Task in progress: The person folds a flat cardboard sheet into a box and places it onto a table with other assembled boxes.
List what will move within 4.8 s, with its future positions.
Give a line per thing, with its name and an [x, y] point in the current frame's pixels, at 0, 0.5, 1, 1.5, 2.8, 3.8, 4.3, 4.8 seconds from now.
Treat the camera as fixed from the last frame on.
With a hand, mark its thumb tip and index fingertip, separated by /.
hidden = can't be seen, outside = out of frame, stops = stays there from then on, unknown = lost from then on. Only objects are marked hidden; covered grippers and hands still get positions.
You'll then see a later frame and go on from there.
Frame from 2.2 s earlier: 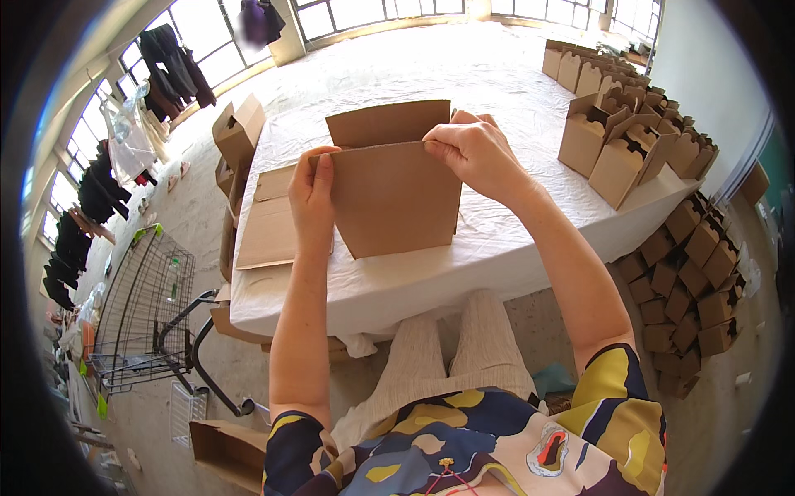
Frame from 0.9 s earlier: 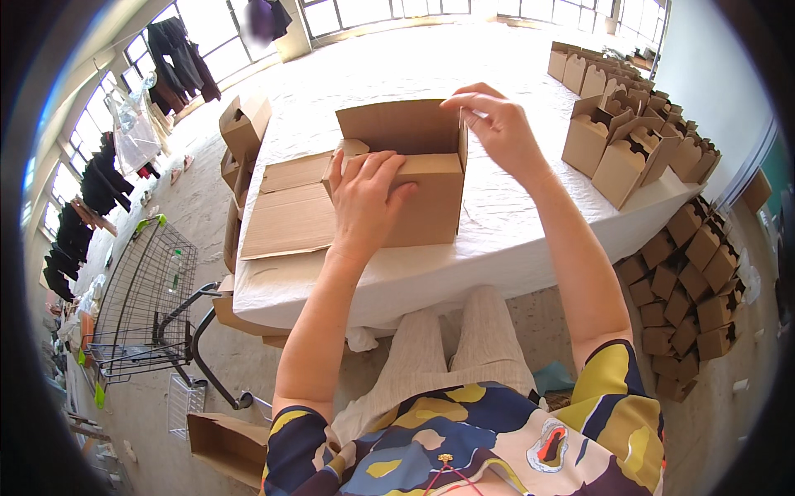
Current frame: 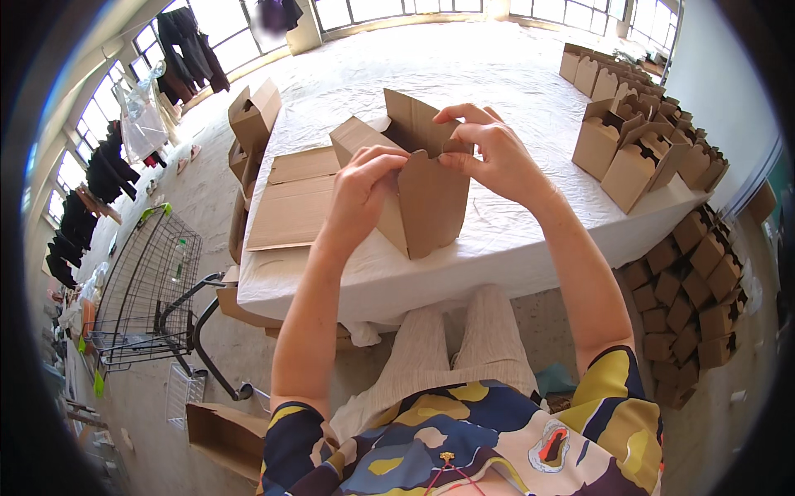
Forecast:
brown cardboard box: [412, 177] [416, 179] [417, 180] [414, 180] [431, 176] [408, 182] stops
left hand: [393, 172]/[407, 160] [413, 178]/[404, 179] [402, 173]/[399, 162] [408, 179]/[412, 180] [425, 181]/[427, 172] [349, 166]/[351, 160] [355, 154]/[356, 137] [358, 160]/[366, 157]
right hand: [445, 161]/[457, 158] [439, 161]/[453, 155] [443, 151]/[455, 151] [440, 169]/[440, 155] [460, 171]/[462, 119] [454, 131]/[454, 133] [447, 126]/[445, 124] [451, 143]/[447, 136]

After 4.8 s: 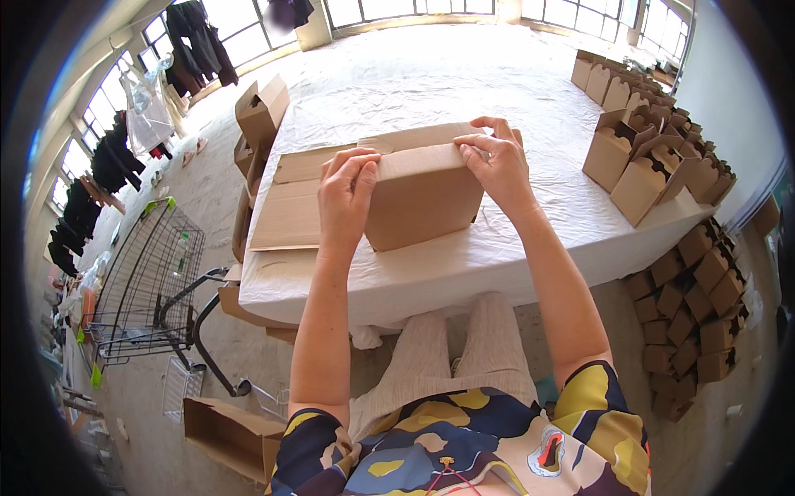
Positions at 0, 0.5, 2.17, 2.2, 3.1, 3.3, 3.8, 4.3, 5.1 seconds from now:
brown cardboard box: [421, 186] [420, 184] [419, 204] [418, 204] [418, 205] [417, 206] [420, 205] [419, 205] [414, 203]
left hand: [368, 164]/[376, 160] [365, 164]/[372, 154] [415, 150]/[414, 157] [415, 151]/[414, 157] [412, 155]/[407, 155] [416, 160]/[406, 155] [417, 162]/[395, 158] [412, 160]/[393, 163] [398, 172]/[396, 169]
right hand: [464, 150]/[460, 142] [466, 146]/[479, 115] [456, 180]/[450, 167] [456, 179]/[448, 168] [448, 186]/[417, 177] [441, 189]/[416, 180] [437, 173]/[428, 167] [442, 167]/[439, 169] [433, 185]/[434, 180]

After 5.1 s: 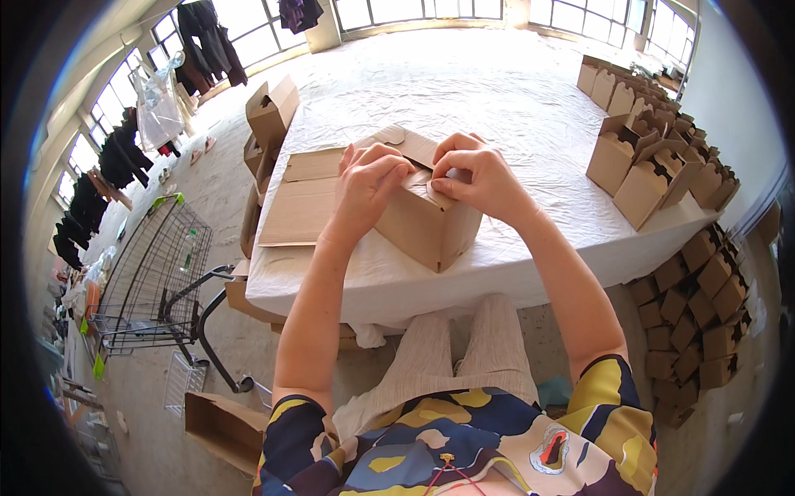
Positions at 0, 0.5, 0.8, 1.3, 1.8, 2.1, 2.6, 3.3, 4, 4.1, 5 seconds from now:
brown cardboard box: [420, 202] [417, 198] [417, 196] [408, 194] [434, 153] [429, 187] [427, 204] [430, 218] stops
left hand: [405, 171]/[404, 168] [355, 147]/[346, 133] [362, 152]/[362, 131] [343, 170]/[337, 146] [346, 213]/[345, 188] [360, 213]/[358, 191] [370, 208]/[344, 182] [366, 205]/[364, 182] [365, 208]/[366, 179] [374, 208]/[369, 179] [373, 206]/[390, 207]
right hand: [439, 184]/[440, 180] [455, 178]/[467, 138] [452, 182]/[460, 141] [485, 178]/[494, 156] [511, 196]/[497, 179] [492, 220]/[493, 209] [486, 218]/[496, 198] [488, 214]/[482, 188] [476, 221]/[470, 215] [476, 223]/[469, 218] [470, 231]/[467, 223]

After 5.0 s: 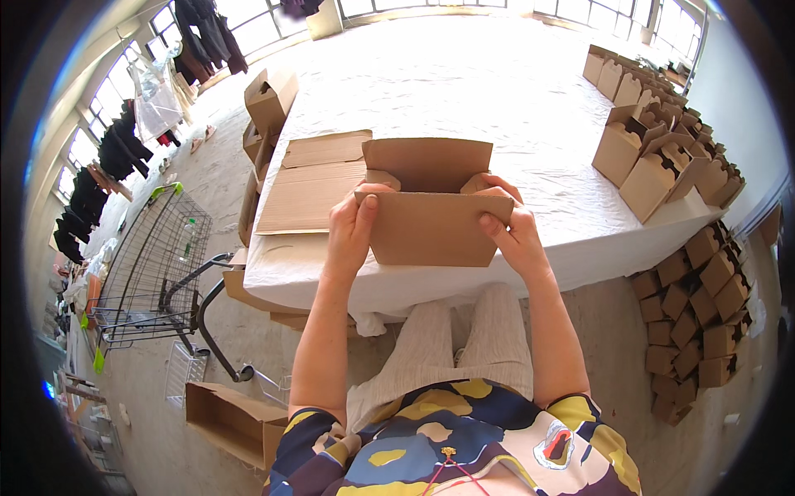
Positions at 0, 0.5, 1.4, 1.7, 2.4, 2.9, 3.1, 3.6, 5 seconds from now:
left hand: [372, 193]/[390, 194] [371, 156]/[356, 129] [392, 153]/[368, 122] [400, 150]/[375, 124] [398, 149]/[375, 124] [421, 146]/[401, 129] [425, 147]/[402, 133] [435, 168]/[410, 147] [420, 156]/[414, 138]
right hand: [474, 220]/[471, 212] [453, 219]/[460, 205] [414, 173]/[409, 144] [419, 179]/[413, 161] [418, 171]/[407, 160] [418, 146]/[405, 147] [428, 140]/[416, 132] [478, 122]/[467, 108] [425, 196]/[429, 169]

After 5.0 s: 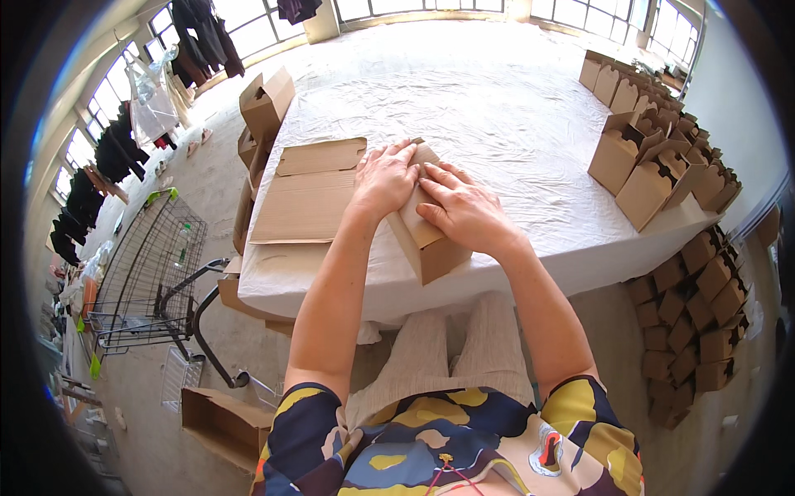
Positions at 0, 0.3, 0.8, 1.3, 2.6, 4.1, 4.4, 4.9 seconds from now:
brown cardboard box: [426, 215] [425, 213] [418, 209] [504, 166] [582, 123] [578, 129] stops
left hand: [415, 165]/[409, 146] [396, 150]/[384, 130] [371, 231]/[372, 212] [452, 220]/[446, 189] [552, 147]/[539, 123] [285, 227]/[255, 217] [271, 228]/[255, 223] [264, 226]/[252, 215]
right hand: [419, 207]/[424, 179] [436, 195]/[437, 161] [433, 265]/[452, 200] [472, 236]/[525, 181] [533, 202]/[544, 185] [398, 232]/[395, 212] [358, 243]/[355, 233] [359, 237]/[363, 236]

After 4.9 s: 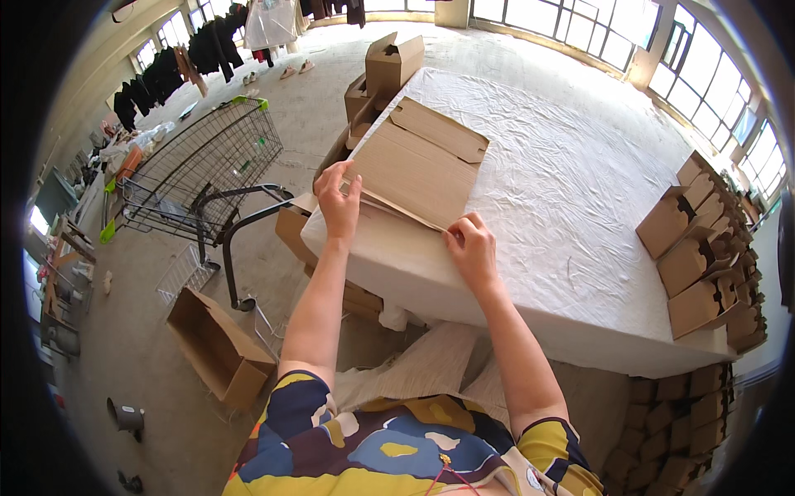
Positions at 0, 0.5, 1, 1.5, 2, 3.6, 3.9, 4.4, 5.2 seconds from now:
brown cardboard box blank: [419, 164] [466, 151] [585, 190] [560, 218] [541, 215] [565, 232] [564, 229] [572, 217] [551, 213]
left hand: [358, 178]/[352, 162] [445, 209]/[440, 173] [562, 256]/[590, 239] [550, 171]/[575, 148] [530, 162]/[558, 146] [589, 223]/[586, 221] [575, 219]/[575, 213] [586, 272]/[585, 245] [479, 170]/[485, 157]
right hand: [447, 233]/[452, 234] [484, 221]/[492, 212] [593, 184]/[583, 168] [590, 180]/[577, 159] [575, 173]/[558, 160] [598, 172]/[598, 168] [599, 174]/[597, 170] [593, 159]/[588, 152] [580, 187]/[595, 173]

